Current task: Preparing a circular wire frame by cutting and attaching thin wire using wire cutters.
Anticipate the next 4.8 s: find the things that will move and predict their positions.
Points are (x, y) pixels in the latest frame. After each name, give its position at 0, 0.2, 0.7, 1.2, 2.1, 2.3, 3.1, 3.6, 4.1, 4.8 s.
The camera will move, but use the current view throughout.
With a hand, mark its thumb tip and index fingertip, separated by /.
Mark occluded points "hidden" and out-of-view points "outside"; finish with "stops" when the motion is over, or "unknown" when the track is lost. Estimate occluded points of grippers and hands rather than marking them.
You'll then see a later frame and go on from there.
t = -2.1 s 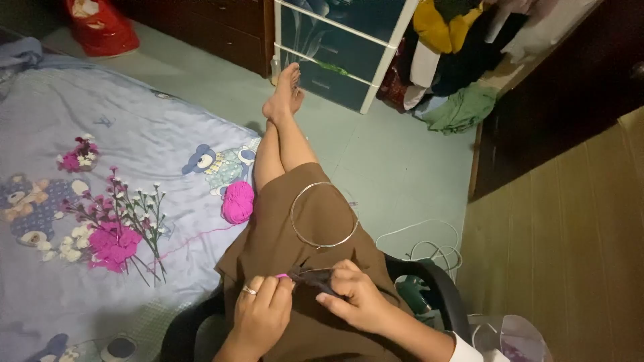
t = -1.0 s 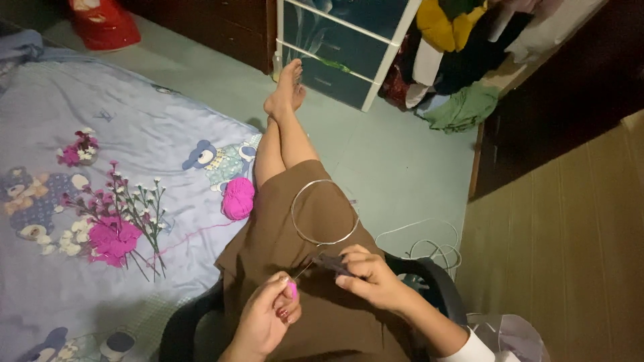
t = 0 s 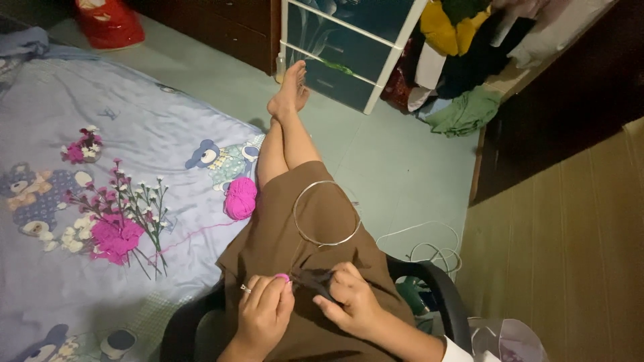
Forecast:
black wire cutters: (318, 282) (318, 284) (321, 288) (320, 290) (328, 296) (326, 287) (321, 288) (322, 288) (329, 294) (342, 266)
pink yarn bud on wire stem: (283, 279) (283, 279) (284, 285) (282, 288) (295, 313) (292, 298) (286, 286) (289, 293) (299, 324) (300, 295)
left hand: (286, 283)/(286, 281) (287, 285)/(287, 281) (287, 289)/(286, 291) (286, 293)/(286, 295) (297, 305)/(288, 321) (295, 295)/(281, 308) (288, 292)/(287, 298) (291, 294)/(284, 307) (297, 315)/(285, 316) (298, 280)/(285, 303)
right hand: (317, 298)/(343, 302) (316, 300)/(338, 305) (317, 301)/(345, 305) (316, 305)/(344, 307) (334, 310)/(360, 302) (328, 301)/(357, 296) (319, 303)/(347, 305) (325, 302)/(352, 300) (336, 307)/(364, 295) (337, 276)/(367, 280)

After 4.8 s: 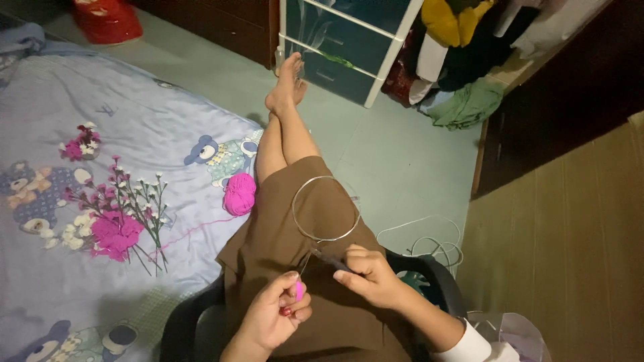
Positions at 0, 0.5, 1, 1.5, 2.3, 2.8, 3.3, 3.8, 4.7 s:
black wire cutters: (337, 263) (333, 264) (342, 246) (380, 225) (340, 267) stops
coiled silver wire ring: (326, 208) (326, 208) (326, 208) (326, 209) (323, 228) (325, 253) (331, 255) stops
pink yarn bud on wire stem: (299, 291) (293, 290) (290, 272) (310, 229) (281, 225) (290, 233) (293, 239) (290, 236) (286, 236)
left hand: (297, 275)/(284, 299) (294, 275)/(280, 292) (283, 263)/(286, 274) (307, 245)/(314, 231) (291, 232)/(287, 226) (286, 232)/(290, 239) (295, 242)/(289, 248) (294, 235)/(280, 248) (291, 233)/(274, 252)
right hand: (335, 272)/(365, 276) (331, 273)/(360, 280) (342, 264)/(374, 267) (381, 242)/(388, 256) (341, 242)/(350, 246) (352, 229)/(346, 217) (359, 226)/(357, 222) (375, 202)/(366, 204) (355, 216)/(359, 225)

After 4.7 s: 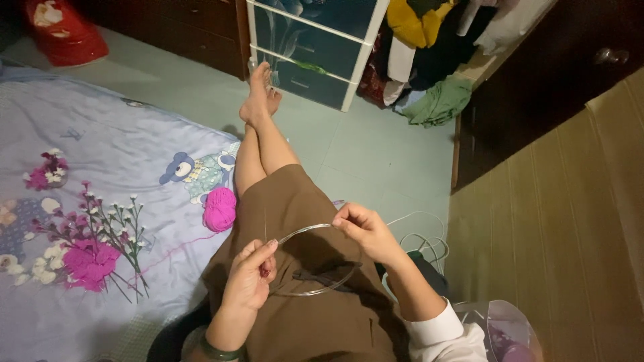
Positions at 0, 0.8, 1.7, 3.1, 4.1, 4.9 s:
coiled silver wire ring: (315, 258) (308, 248) (324, 267) (280, 230) (298, 228) (261, 244)
pink yarn bud on wire stem: (269, 246) (267, 244) (285, 253) (278, 260) (276, 219) (226, 203)
left hand: (274, 243)/(257, 264) (272, 237)/(264, 257) (287, 251)/(281, 266) (292, 258)/(280, 268) (280, 237)/(279, 218) (232, 218)/(233, 208)
right hand: (336, 220)/(340, 229) (316, 241)/(315, 244) (299, 238)/(297, 237) (299, 250)/(308, 257) (271, 259)/(274, 266) (337, 272)/(324, 260)

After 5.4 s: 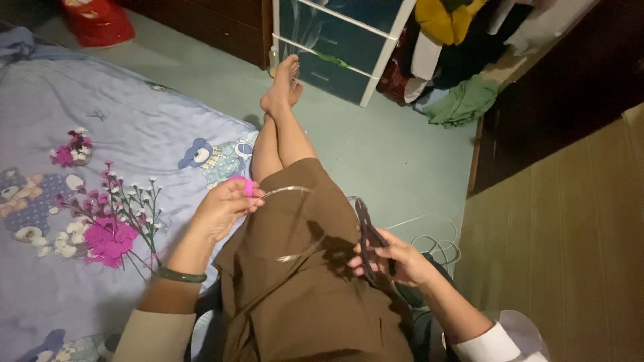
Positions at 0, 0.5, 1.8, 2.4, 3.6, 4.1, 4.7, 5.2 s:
black wire cutters: (366, 233) (320, 247) (311, 248) (315, 264) hidden hidden (357, 282) (357, 282)
coiled silver wire ring: (285, 223) (313, 229) (309, 230) (306, 242) (310, 247) stops
pink yarn bud on wire stem: (249, 188) (282, 217) (277, 220) (281, 232) (258, 214) (273, 223) (271, 232) (269, 230)
left hand: (255, 203)/(255, 186) (289, 231)/(288, 212) (282, 236)/(284, 218) (281, 246)/(288, 233) (266, 231)/(262, 209) (284, 237)/(279, 219) (282, 238)/(278, 231) (280, 238)/(274, 234)
right hand: (377, 253)/(360, 230) (323, 251)/(326, 277) (322, 256)/(316, 281) (312, 271)/(320, 279) (327, 294)/(334, 292) (294, 268)/(299, 269) (298, 269)/(301, 274) (297, 275)/(301, 279)

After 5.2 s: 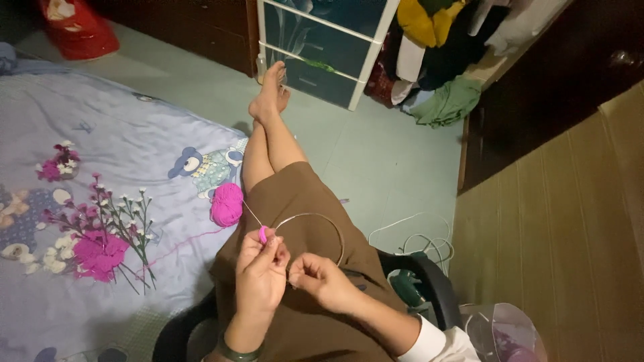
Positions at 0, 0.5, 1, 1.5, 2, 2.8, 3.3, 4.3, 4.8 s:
pink yarn bud on wire stem: (263, 234) (275, 233) (274, 235) (281, 237) (278, 237) (299, 248) (299, 238) (294, 238) (293, 247)
left hand: (275, 242)/(268, 238) (289, 245)/(283, 231) (289, 245)/(283, 232) (298, 250)/(291, 238) (268, 233)/(273, 247) (287, 238)/(296, 257) (286, 241)/(306, 233) (294, 242)/(304, 235) (282, 242)/(286, 254)
right hand: (293, 278)/(297, 281) (299, 271)/(304, 273) (300, 270)/(306, 272) (301, 268)/(309, 272) (309, 265)/(313, 264) (310, 248)/(302, 246) (309, 246)/(310, 253) (316, 258)/(302, 253) (326, 259)/(317, 260)

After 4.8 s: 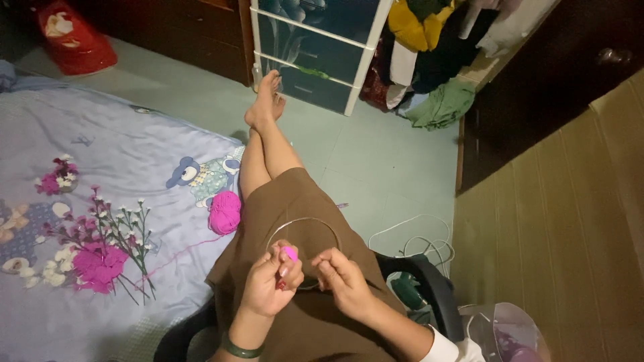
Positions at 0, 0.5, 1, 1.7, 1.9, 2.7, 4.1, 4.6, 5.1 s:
pink yarn bud on wire stem: (290, 253) (296, 261) (307, 268) (300, 256) (302, 256) (305, 257) (307, 260) hidden hidden
left hand: (279, 248)/(283, 260) (286, 252)/(294, 266) (298, 257)/(302, 268) (288, 252)/(296, 258) (290, 252)/(302, 259) (294, 256)/(305, 263) (314, 270)/(302, 237) (319, 272)/(311, 248) (297, 266)/(296, 268)
right hand: (322, 264)/(314, 266) (322, 260)/(316, 258) (327, 258)/(316, 264) (309, 274)/(304, 241) (306, 271)/(307, 239) (313, 269)/(316, 267) (318, 256)/(319, 264) (317, 261)/(322, 269) (325, 251)/(326, 258)

